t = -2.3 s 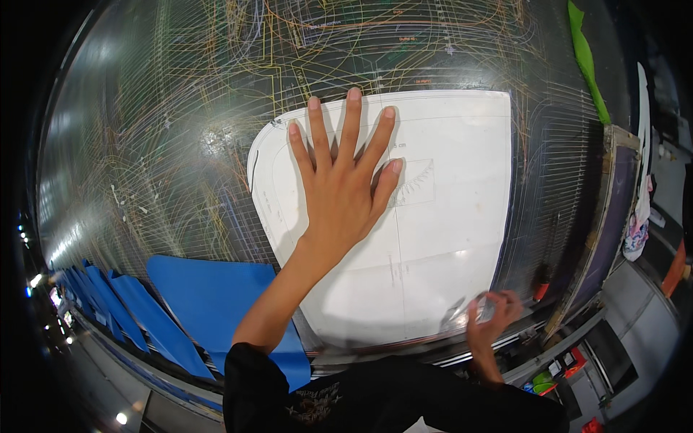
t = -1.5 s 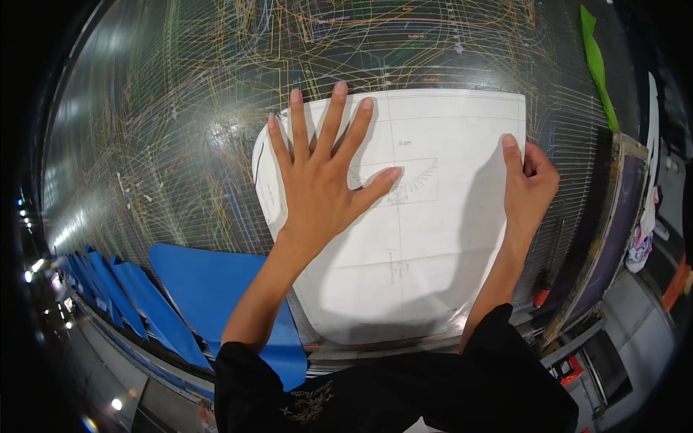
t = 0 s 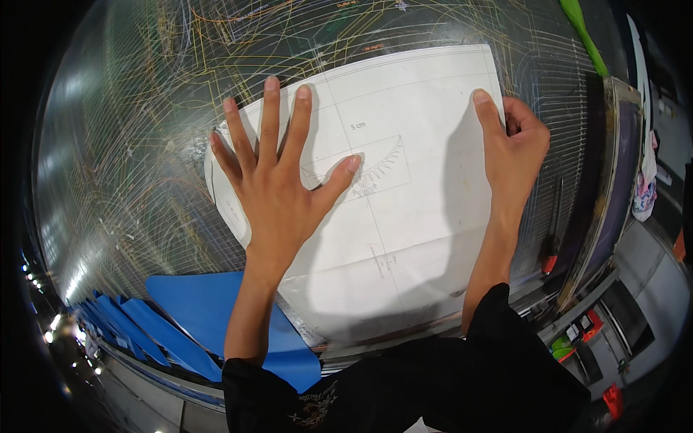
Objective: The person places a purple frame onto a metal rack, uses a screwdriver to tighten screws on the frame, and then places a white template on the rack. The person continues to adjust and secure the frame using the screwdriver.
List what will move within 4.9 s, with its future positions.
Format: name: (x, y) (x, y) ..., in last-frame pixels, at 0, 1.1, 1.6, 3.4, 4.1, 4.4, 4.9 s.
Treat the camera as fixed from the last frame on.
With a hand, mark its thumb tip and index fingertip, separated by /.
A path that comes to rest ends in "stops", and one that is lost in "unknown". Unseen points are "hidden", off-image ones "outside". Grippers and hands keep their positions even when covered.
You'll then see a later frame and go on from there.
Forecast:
white paper template: (370, 197) (370, 197) (369, 208) (390, 221) (382, 220) stops
right hand: (478, 94)/(487, 110) (479, 92)/(486, 112) (474, 87)/(505, 58) (436, 233)/(468, 192) (440, 237)/(470, 205) stops

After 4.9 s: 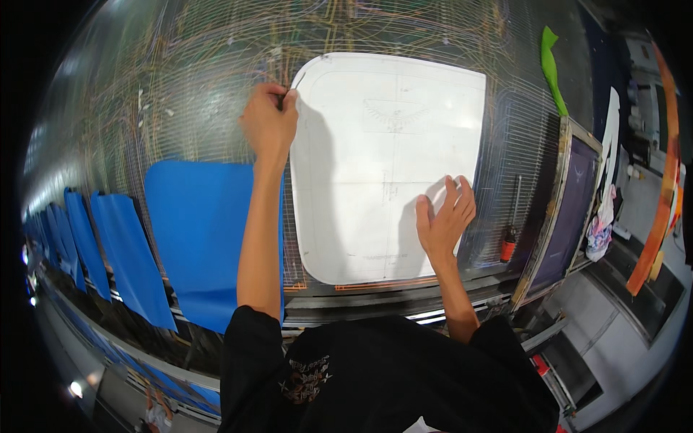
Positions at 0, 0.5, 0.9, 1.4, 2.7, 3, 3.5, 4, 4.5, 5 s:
white paper template: (390, 168) (387, 165) (389, 168) (381, 176) (374, 188) (372, 187) (373, 185) (374, 191) stops
left hand: (293, 98)/(280, 93) (372, 94)/(378, 61) (374, 94)/(382, 62) (379, 206)/(355, 178) (311, 259)/(313, 264) (311, 260)/(312, 264) (311, 260)/(312, 265) (310, 259)/(312, 264) (310, 259)/(310, 264) (309, 260)/(299, 276)
right hand: (424, 198)/(451, 175) (379, 95)/(389, 66) (380, 95)/(391, 65) (393, 183)/(407, 151) unknown

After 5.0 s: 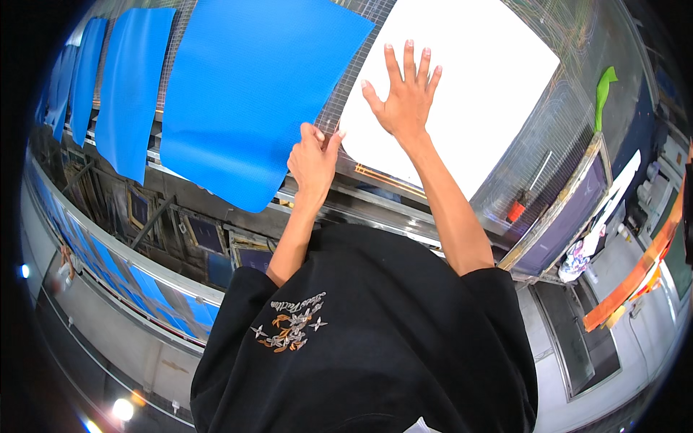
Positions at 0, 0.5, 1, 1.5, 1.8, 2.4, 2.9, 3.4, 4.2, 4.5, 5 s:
purple screen-printing frame: (566, 216) (566, 216) (566, 216) (566, 216) (566, 216) (566, 216) (558, 210) (507, 142) (444, 103) (435, 112) (433, 113)
left hand: (341, 131)/(320, 145) (342, 128)/(318, 145) (350, 125)/(336, 122) (390, 124)/(388, 88) (390, 116)/(387, 81) (506, 238)/(501, 226) (538, 220)/(527, 198) (430, 155)/(410, 126) (355, 120)/(329, 90) (357, 111)/(334, 81) (352, 110)/(333, 80)
right hand: (363, 84)/(385, 47) (358, 116)/(377, 84) (351, 141)/(367, 108) (454, 159)/(483, 150) (461, 155)/(482, 144) (562, 252)/(566, 255) (552, 252)/(548, 252) (516, 206)/(523, 204) (478, 168)/(502, 169) stops

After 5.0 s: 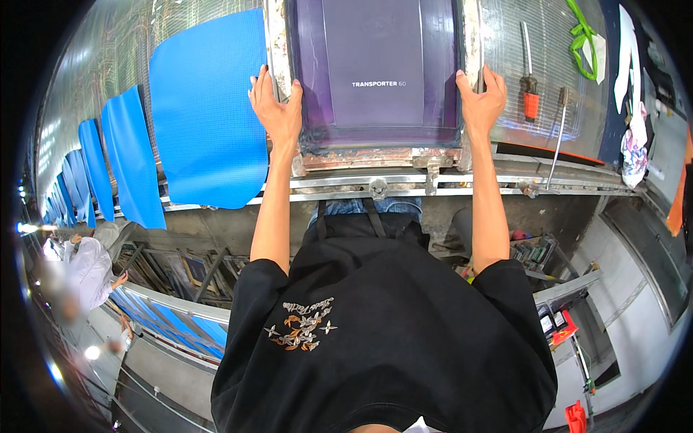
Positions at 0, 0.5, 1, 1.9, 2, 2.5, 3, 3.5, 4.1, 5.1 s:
left hand: (297, 83)/(269, 69) (298, 84)/(269, 70) (297, 84)/(269, 70) (316, 74)/(263, 50) (332, 48)/(283, 18) outside unknown
right hand: (459, 74)/(481, 64) (459, 75)/(481, 65) (459, 74)/(480, 65) (452, 58)/(496, 44) (435, 34)/(475, 14) outside outside (413, 2)/(417, 23) outside/(442, 27) outside/(443, 29)

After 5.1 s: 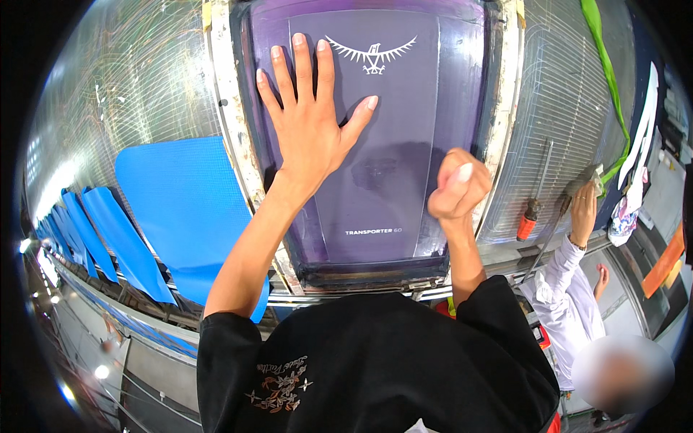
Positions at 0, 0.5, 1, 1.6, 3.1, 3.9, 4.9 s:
right hand: (468, 158)/(456, 185) (472, 156)/(460, 181) (493, 166)/(474, 188) (575, 161)/(552, 179) (403, 228)/(423, 198) (401, 223)/(420, 195) unknown

